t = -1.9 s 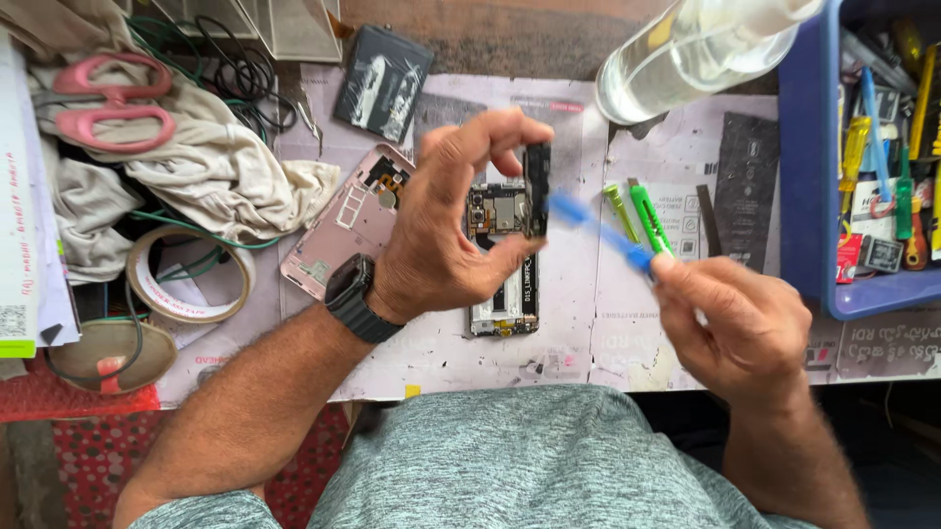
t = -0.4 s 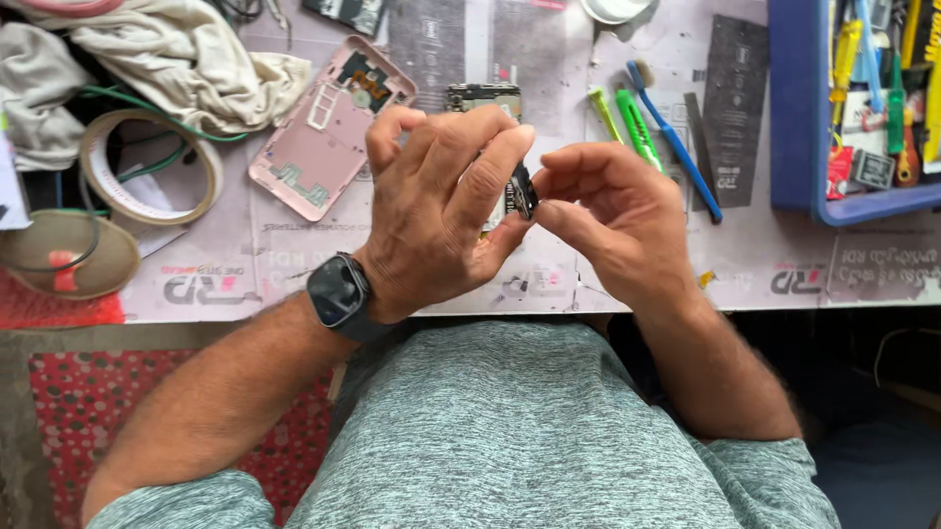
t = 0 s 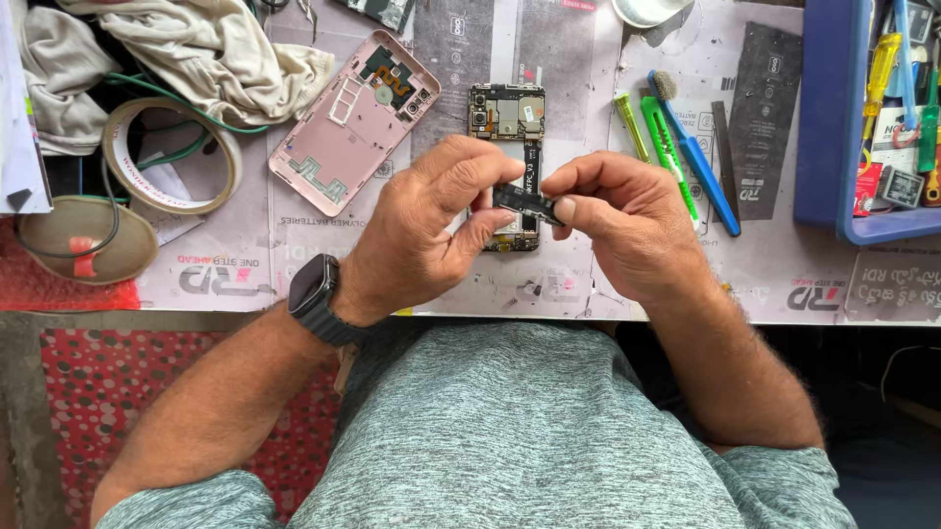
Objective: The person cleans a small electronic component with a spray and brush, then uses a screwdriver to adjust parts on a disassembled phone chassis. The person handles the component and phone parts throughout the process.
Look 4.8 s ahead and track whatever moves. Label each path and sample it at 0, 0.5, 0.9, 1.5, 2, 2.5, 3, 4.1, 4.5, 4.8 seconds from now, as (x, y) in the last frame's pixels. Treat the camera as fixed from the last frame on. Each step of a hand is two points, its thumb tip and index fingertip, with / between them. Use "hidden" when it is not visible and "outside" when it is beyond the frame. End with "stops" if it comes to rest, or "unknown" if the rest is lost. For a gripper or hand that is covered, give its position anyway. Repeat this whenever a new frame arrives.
left hand: (508, 216)/(515, 168) (512, 226)/(507, 188) (493, 187)/(509, 179) (515, 221)/(522, 172) (519, 223)/(520, 184) stops
right hand: (565, 207)/(554, 183) (548, 220)/(552, 179) (541, 217)/(547, 185) (551, 212)/(558, 213) (560, 196)/(588, 189) (562, 202)/(585, 183) (561, 205)/(590, 178) (562, 211)/(589, 184) (562, 208)/(591, 197) (560, 211)/(582, 198)

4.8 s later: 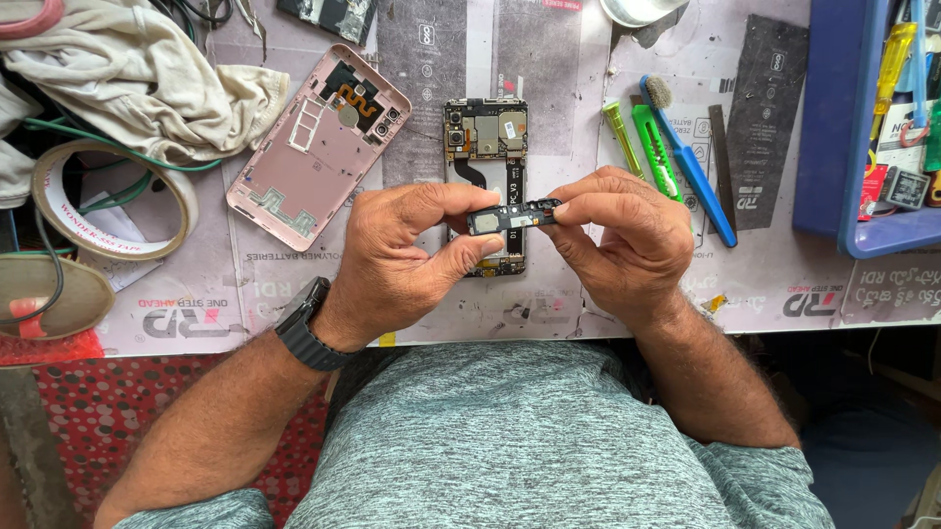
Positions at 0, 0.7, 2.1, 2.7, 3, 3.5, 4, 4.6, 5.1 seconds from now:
small black speaker module: (515, 216) (516, 214) (516, 217) (564, 225) (559, 238) (542, 261) (487, 260) (489, 256) (497, 251)
disassembled phone chassis: (487, 178) (487, 178) (487, 178) (487, 178) (487, 178) (487, 178) (486, 176) (495, 169) (510, 170)
left hand: (497, 247)/(494, 201) (499, 242)/(489, 202) (449, 200)/(453, 214) (463, 280)/(477, 258) (465, 276)/(478, 255) (462, 286)/(458, 259) (454, 276)/(451, 232) (461, 273)/(461, 233) (475, 276)/(479, 239)
right hand: (541, 224)/(562, 213) (540, 217)/(567, 211) (531, 226)/(545, 204) (569, 250)/(586, 217) (568, 259)/(579, 227) (556, 273)/(564, 245) (514, 279)/(517, 252) (512, 273)/(517, 248) (528, 272)/(529, 245)

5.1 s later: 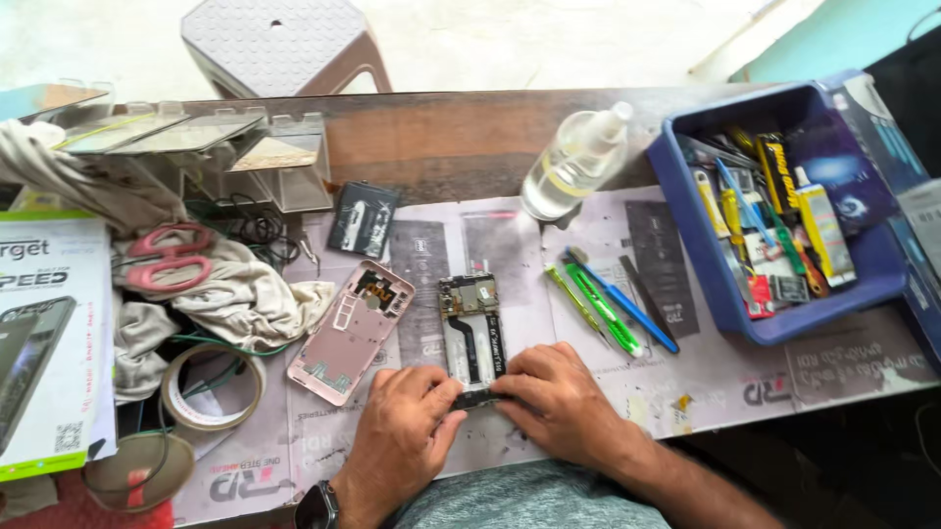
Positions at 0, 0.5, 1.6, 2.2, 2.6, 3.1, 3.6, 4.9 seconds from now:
left hand: (462, 422)/(460, 391) (468, 428)/(463, 398) (459, 417)/(446, 393) (448, 415)/(449, 406) (448, 419)/(442, 413) (437, 423)/(443, 420) (450, 417)/(437, 412) (469, 390)/(462, 353)
right hand: (503, 412)/(497, 389) (505, 415)/(498, 395) (497, 411)/(490, 390) (493, 412)/(489, 391) (492, 388)/(489, 373) (451, 313)/(462, 280) (483, 318)/(480, 278) (498, 395)/(492, 357)

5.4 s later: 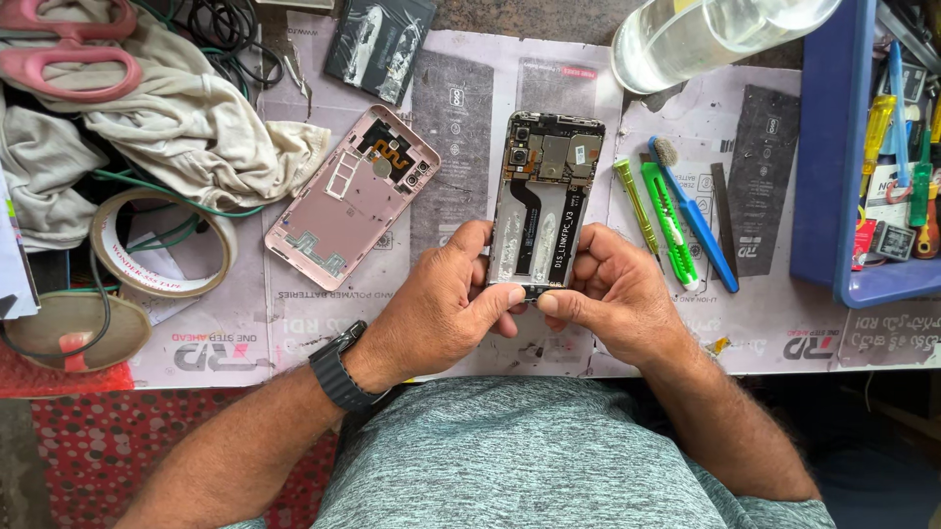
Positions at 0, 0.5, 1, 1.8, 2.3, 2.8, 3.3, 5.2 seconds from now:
small black speaker module: (531, 294) (526, 288) (527, 283) (517, 281) (521, 286) (516, 286) (507, 277) (507, 277)
disassembled phone chassis: (544, 204) (535, 194) (535, 197) (533, 197) (526, 200) (524, 206) stops
yellow-green screwdriver: (638, 207) (638, 207) (638, 207) (638, 207) (638, 207) (638, 207) (620, 190) (439, 173)
left hand: (517, 290)/(516, 247) (508, 268)/(509, 251) (502, 268)/(511, 233) (504, 271)/(507, 237) (503, 274)/(477, 220) (499, 290)/(489, 279) (496, 281)/(481, 272) unknown
right hand: (545, 299)/(546, 256) (549, 281)/(544, 245) (558, 275)/(540, 240) (530, 276)/(531, 235) (539, 289)/(533, 248) (536, 297)/(570, 200) (622, 216)/(634, 178) (475, 168)/(497, 113)

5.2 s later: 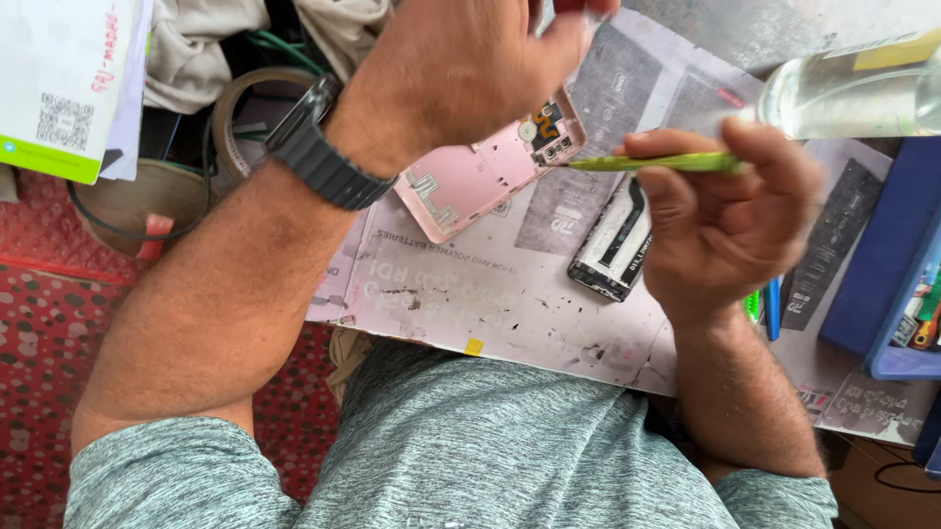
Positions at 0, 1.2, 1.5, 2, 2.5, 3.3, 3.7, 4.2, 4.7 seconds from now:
small black speaker module: (597, 281) (597, 281) (597, 281) (597, 281) (597, 281) (597, 281) (597, 281) (618, 283) (632, 260)
disassembled phone chassis: (622, 228) (622, 228) (622, 228) (622, 228) (622, 228) (622, 228) (622, 228) (648, 204) (674, 187)
yellow-green screwdriver: (656, 163) (763, 121) (764, 124) (771, 128) (766, 137) (752, 159) (774, 223) (744, 335) (747, 300)
right hand: (664, 166)/(741, 120) (818, 121)/(895, 65) (816, 123)/(889, 67) (827, 132)/(907, 78) (807, 141)/(905, 91) (767, 173)/(880, 144) (792, 238)/(926, 215) (749, 351)/(848, 341) (753, 314)/(837, 308)

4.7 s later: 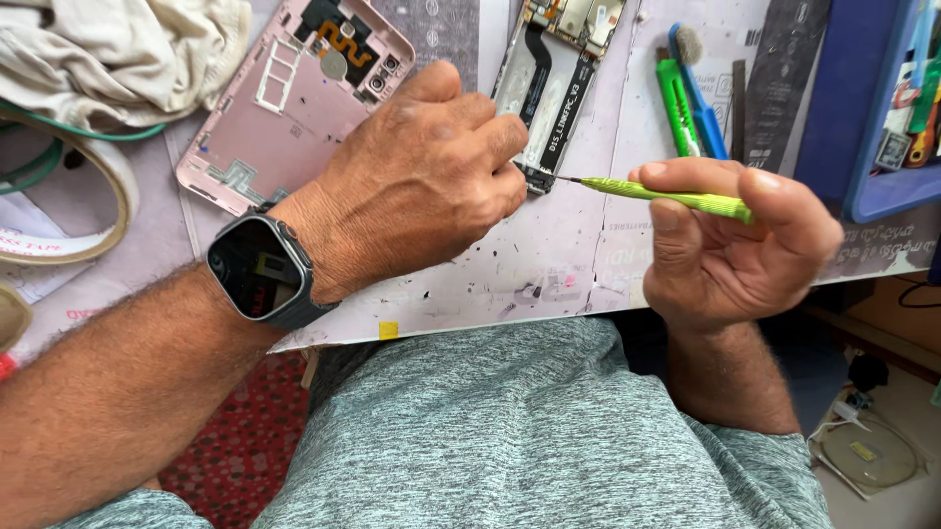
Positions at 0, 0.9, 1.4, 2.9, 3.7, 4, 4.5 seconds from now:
disassembled phone chassis: (556, 76) (557, 81) (556, 77) (527, 72) stops
yellow-green screwdriver: (659, 194) (639, 192) (636, 188) (588, 184) (573, 173) (580, 178) (591, 181)
left hand: (501, 182)/(471, 195) (492, 189)/(476, 196) (493, 189)/(476, 196) (475, 193)/(476, 186) (474, 198)/(494, 168) stops
right hand: (672, 208)/(758, 177) (644, 200)/(725, 171) (635, 196)/(712, 168) (614, 192)/(623, 177) (616, 192)/(633, 152) (601, 193)/(619, 165) (603, 197)/(619, 166)

